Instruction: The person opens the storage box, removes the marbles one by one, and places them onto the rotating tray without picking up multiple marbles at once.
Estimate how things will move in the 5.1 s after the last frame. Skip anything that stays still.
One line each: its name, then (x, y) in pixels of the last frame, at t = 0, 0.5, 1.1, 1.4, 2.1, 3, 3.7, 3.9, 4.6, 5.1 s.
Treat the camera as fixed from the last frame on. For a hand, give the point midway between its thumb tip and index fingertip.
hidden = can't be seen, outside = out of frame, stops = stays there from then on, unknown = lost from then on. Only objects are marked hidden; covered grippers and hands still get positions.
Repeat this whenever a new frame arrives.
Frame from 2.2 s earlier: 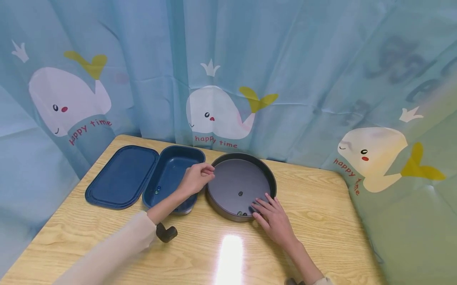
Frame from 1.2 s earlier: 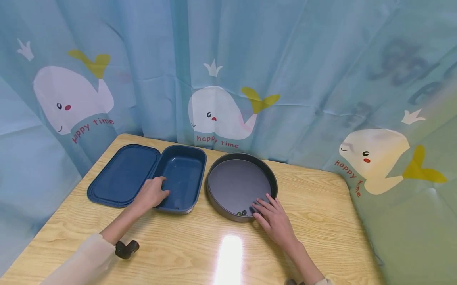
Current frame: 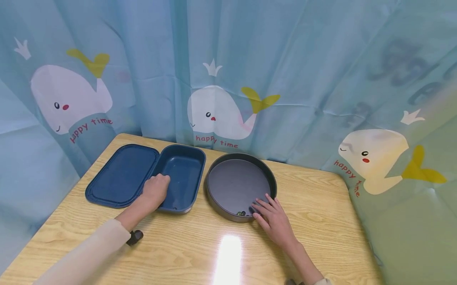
blue glass marble: hidden hidden (184, 167) (197, 164) (230, 173) (242, 185) (240, 184) (241, 184) (242, 186) (233, 212)
left hand: (165, 185) (166, 183) (184, 169) (198, 165) (231, 173) (242, 185) (240, 184) (241, 184) (242, 185) (236, 173)

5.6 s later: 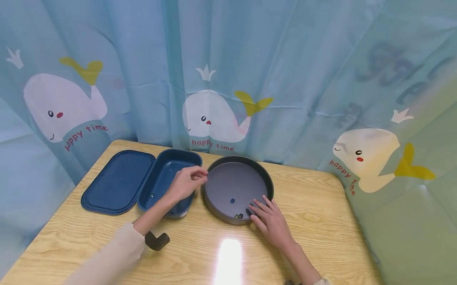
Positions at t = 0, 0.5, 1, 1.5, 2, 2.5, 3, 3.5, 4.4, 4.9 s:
green glass marble: (152, 196) hidden hidden hidden hidden hidden (172, 183) (195, 177) (230, 180) (238, 182)
left hand: (207, 177) (173, 187) (167, 194) (161, 200) (158, 195) (159, 192) (173, 184) (195, 178) (231, 181) (238, 183)

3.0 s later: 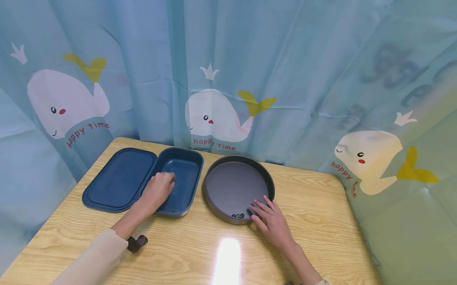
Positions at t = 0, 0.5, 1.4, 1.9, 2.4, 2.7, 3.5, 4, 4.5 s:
green glass marble: (174, 181) (196, 176) (231, 180) (239, 182) (238, 183) (239, 184) (241, 186) (240, 213) (240, 213)
left hand: (174, 182) (196, 177) (232, 180) (240, 183) (239, 183) (241, 183) (242, 184) (239, 176) (215, 174)

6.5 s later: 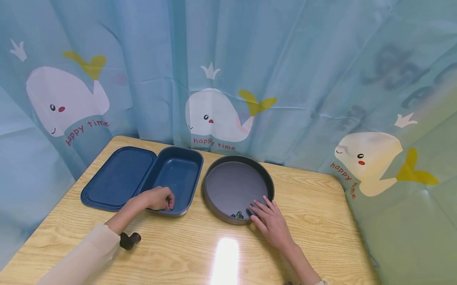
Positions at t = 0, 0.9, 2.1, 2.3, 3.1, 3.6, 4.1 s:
dark glass marble: hidden (181, 187) (228, 176) (232, 176) (239, 182) stops
left hand: (168, 211) (182, 189) (228, 177) (231, 177) (240, 183) stops

